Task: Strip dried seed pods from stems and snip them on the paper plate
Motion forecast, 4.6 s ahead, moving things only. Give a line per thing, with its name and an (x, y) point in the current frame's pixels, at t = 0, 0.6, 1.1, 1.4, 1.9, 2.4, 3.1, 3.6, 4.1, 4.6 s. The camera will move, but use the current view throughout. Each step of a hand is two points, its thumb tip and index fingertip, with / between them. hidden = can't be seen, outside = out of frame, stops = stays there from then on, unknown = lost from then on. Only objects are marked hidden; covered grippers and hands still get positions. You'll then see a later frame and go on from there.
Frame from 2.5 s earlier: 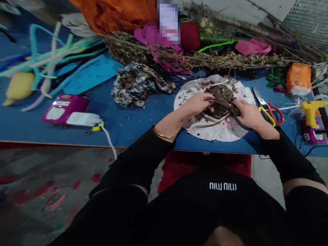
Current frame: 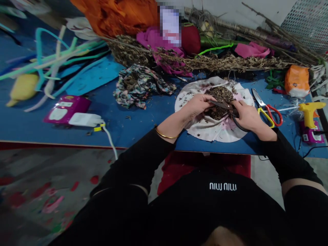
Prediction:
left hand: (216, 104)/(218, 105) (214, 103)/(216, 106) (210, 105)/(216, 107) (210, 106)/(217, 108) (211, 107)/(215, 109) (214, 103)/(218, 104) (212, 106)/(216, 108) (212, 107)/(215, 109) (211, 101)/(217, 99) (215, 106)/(216, 107)

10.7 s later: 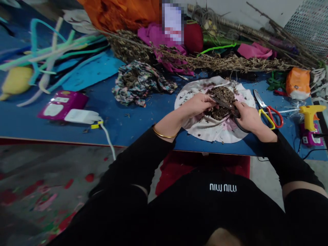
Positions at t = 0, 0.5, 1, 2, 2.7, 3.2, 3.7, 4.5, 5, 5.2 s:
left hand: (216, 105)/(218, 110) (218, 106)/(217, 111) (217, 106)/(217, 110) (215, 102)/(218, 106) (219, 105)/(219, 108) (217, 106)/(218, 109) (216, 101)/(220, 101) (219, 104)/(218, 108) stops

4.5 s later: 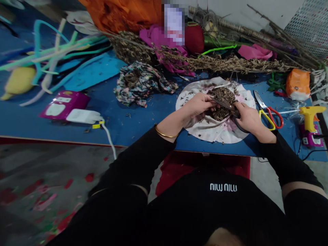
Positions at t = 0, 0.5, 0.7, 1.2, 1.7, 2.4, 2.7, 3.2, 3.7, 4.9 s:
left hand: (219, 105)/(219, 108) (217, 106)/(217, 110) (218, 106)/(218, 110) (217, 105)/(218, 108) (216, 106)/(219, 109) (219, 107)/(220, 110) (219, 106)/(220, 108) (220, 107)/(220, 110) (213, 102)/(216, 103) (215, 108)/(219, 108)

